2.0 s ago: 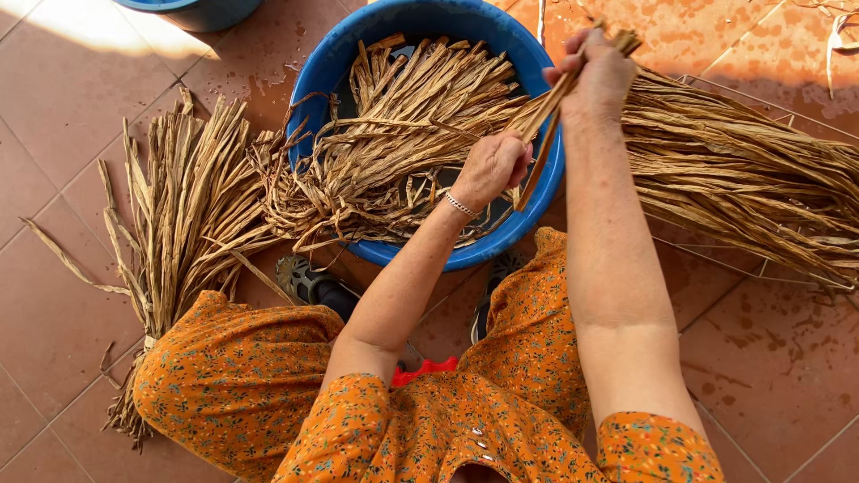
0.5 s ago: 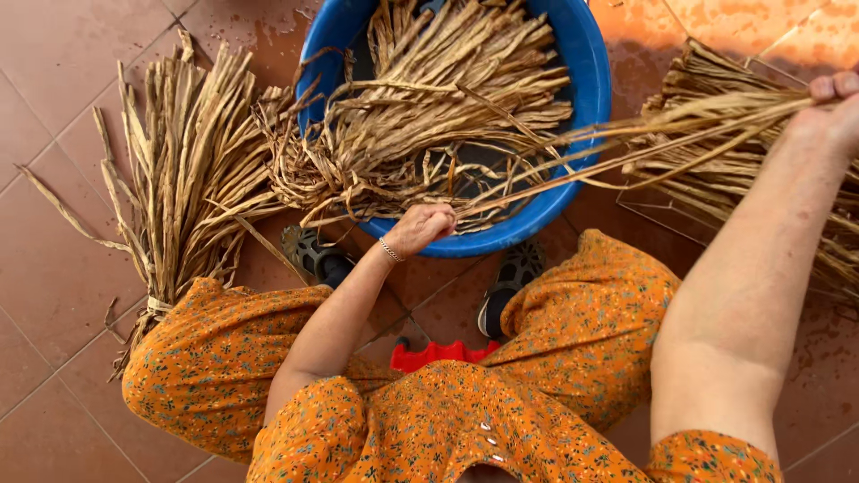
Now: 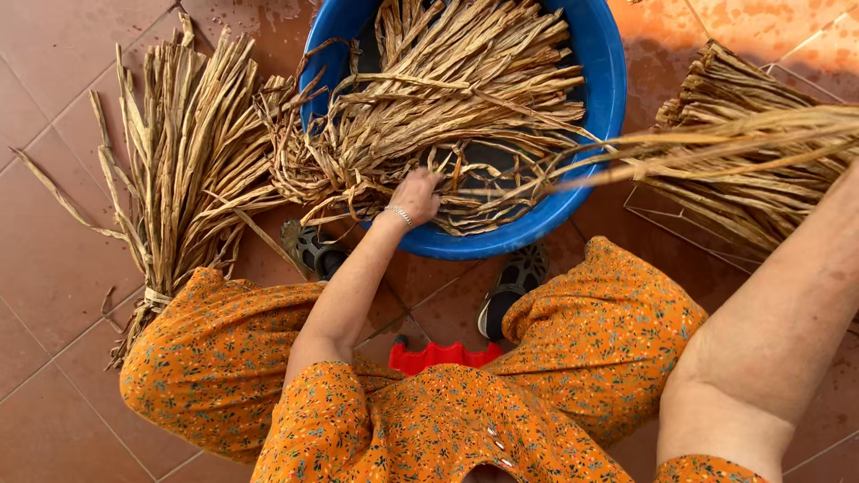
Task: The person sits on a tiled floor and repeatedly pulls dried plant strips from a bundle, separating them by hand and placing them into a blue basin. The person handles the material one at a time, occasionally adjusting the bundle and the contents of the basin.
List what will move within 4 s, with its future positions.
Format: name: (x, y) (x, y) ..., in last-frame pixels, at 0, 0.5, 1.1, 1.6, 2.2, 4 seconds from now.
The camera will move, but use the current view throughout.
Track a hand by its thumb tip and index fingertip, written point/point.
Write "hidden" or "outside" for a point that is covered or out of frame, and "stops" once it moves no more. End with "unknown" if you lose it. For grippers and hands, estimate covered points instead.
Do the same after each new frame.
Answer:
small bunch of dried plant strips: (745, 138) (715, 136) (643, 84) (703, 85) (726, 130) hidden
left hand: (434, 193)/(441, 177) (449, 115)/(460, 89) (596, 80)/(592, 52) (703, 68)/(684, 72) (600, 194)/(590, 194) (447, 199)/(453, 193)
right hand: outside (782, 36)/(786, 45) (632, 42)/(629, 54) (768, 16)/(743, 22) outside unknown

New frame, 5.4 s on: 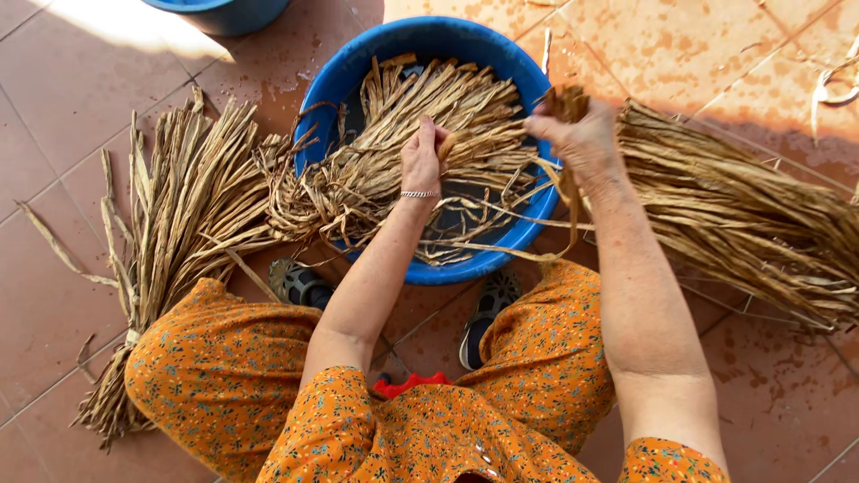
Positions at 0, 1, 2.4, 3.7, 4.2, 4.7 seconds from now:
small bunch of dried plant strips: (569, 141) (544, 128) (604, 144) (688, 212) hidden hidden
left hand: (430, 118)/(449, 141) (508, 110)/(520, 116) (529, 199)/(525, 214) (409, 232)/(408, 231) (353, 200)/(355, 185) (461, 212)/(470, 208)
right hand: (531, 119)/(543, 106) (525, 99)/(520, 102) (662, 83)/(649, 89) unknown

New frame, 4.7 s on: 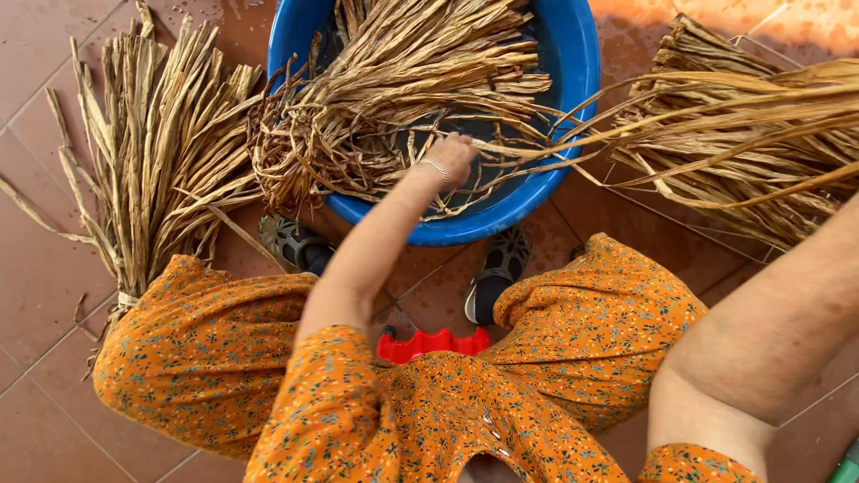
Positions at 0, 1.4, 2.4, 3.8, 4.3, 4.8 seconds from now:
small bunch of dried plant strips: hidden (660, 76) (564, 109) (760, 105) (763, 109) (766, 113)
left hand: (461, 156)/(470, 151) (428, 145)/(428, 137) (525, 91)/(542, 94) (410, 189)/(410, 194) (383, 187)/(380, 179) (462, 142)/(458, 138)

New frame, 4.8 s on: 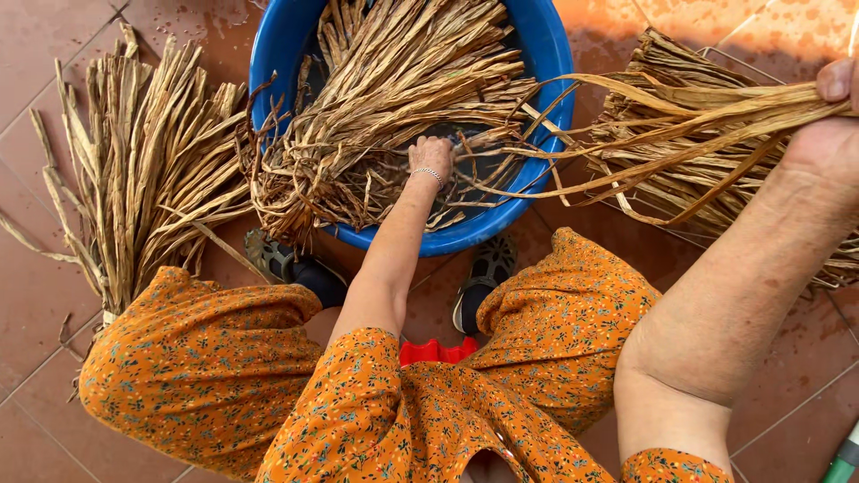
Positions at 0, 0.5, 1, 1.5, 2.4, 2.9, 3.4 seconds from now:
small bunch of dried plant strips: (738, 118) (665, 111) (599, 81) (575, 97) (670, 111) (713, 144) hidden
left hand: (453, 153)/(448, 149) (411, 113)/(413, 103) (517, 117)/(528, 105) (561, 53)/(561, 54) (501, 190)/(503, 195) (410, 202)/(408, 202) (411, 202)/(408, 186)
right hand: outside outside/(717, 5) (563, 30)/(565, 26) (597, 15)/(568, 29) (788, 29)/(761, 36) (836, 57)/(819, 62) unknown

